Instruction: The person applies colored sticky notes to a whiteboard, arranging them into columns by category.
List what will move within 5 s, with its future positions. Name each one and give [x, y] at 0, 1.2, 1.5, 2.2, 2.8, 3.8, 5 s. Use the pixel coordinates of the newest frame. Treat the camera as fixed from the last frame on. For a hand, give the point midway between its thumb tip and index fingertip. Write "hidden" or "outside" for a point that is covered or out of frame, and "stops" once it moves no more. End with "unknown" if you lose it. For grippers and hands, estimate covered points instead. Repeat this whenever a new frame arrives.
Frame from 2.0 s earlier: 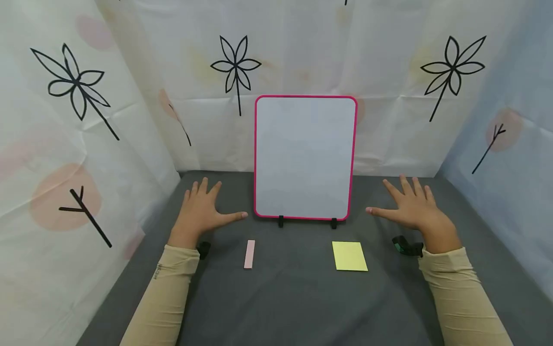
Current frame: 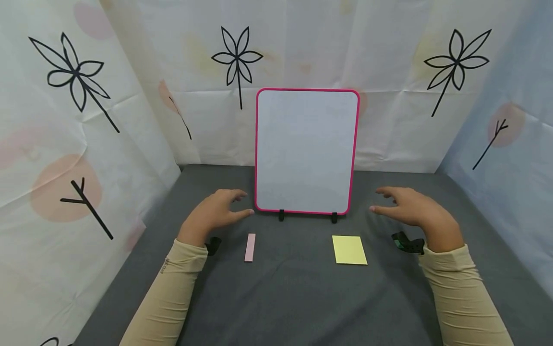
left hand: [247, 206] [298, 218] [324, 227] [347, 241] [345, 253] [338, 258] [338, 258]
right hand: [374, 202] [353, 234] [354, 238] [353, 247] [355, 252] stops

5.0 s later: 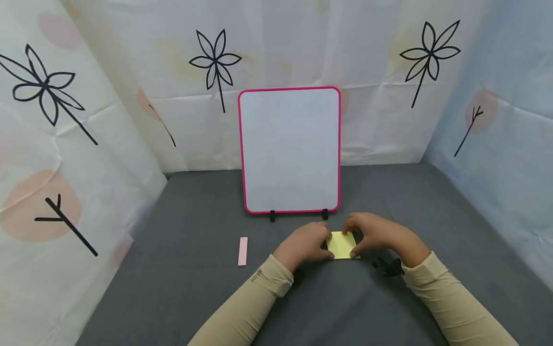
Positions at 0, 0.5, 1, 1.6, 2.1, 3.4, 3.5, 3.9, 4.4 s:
yellow square sticky note: [341, 245] [341, 245] [342, 245] [342, 241] [339, 235] [344, 233] stops
left hand: [329, 254] [329, 253] [328, 252] [328, 250] [332, 241] [337, 256] stops
right hand: [346, 248] [345, 247] [345, 247] [343, 245] [344, 239] [347, 235] stops

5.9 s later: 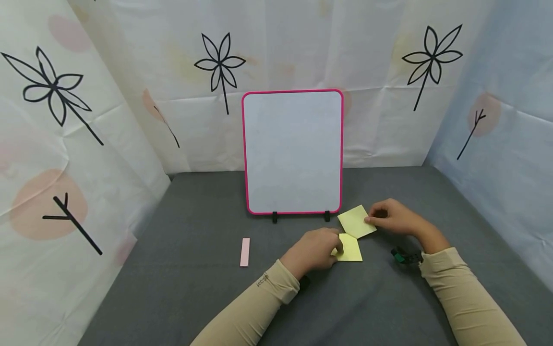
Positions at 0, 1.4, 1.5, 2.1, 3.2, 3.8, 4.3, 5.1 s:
yellow square sticky note: [357, 221] [357, 211] [355, 211] [347, 195] [319, 162] [321, 162] [320, 165] [319, 168]
left hand: [338, 257] [338, 257] [337, 257] [339, 257] [311, 227] [303, 187] [309, 179] [315, 185]
right hand: [367, 224] [366, 215] [364, 215] [357, 199] [327, 168] [329, 167] [327, 172] [324, 180]

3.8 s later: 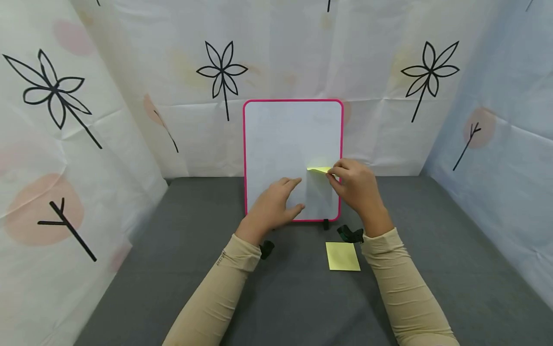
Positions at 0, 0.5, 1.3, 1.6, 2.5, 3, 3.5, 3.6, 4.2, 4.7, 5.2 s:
yellow square sticky note: [321, 170] [319, 173] [319, 176] [320, 178] stops
left hand: [303, 194] [309, 187] [314, 193] [314, 192] [312, 199] stops
right hand: [329, 176] [326, 180] [323, 188] [322, 191] [316, 187] [313, 183] [316, 181] [318, 181] [332, 178] stops

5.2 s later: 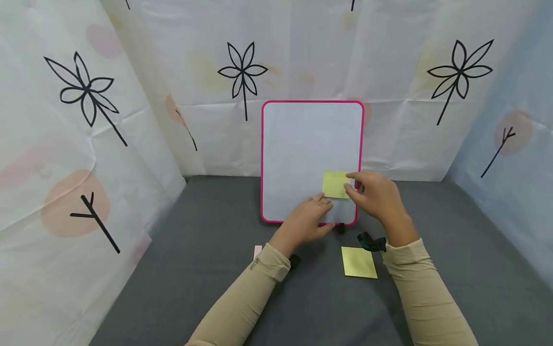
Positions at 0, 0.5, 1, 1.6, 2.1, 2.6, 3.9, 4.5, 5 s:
left hand: [333, 216] [334, 229] [345, 248] [356, 266] [354, 273] [350, 276] [345, 272] stops
right hand: [347, 183] [348, 207] [361, 243] [368, 267] [367, 275] stops

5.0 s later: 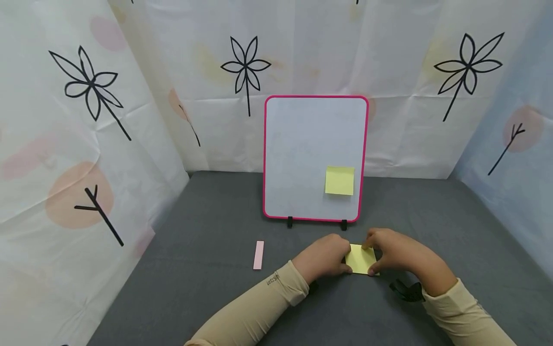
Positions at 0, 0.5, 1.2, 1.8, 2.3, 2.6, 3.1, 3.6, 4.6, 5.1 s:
left hand: [347, 268] [346, 266] [346, 263] [345, 264] [345, 266] [345, 265] [344, 260] [346, 261] [353, 257] [362, 261]
right hand: [366, 269] [364, 268] [365, 267] [365, 267] [365, 266] [366, 265] [365, 266] [365, 258] [365, 253] [365, 253]

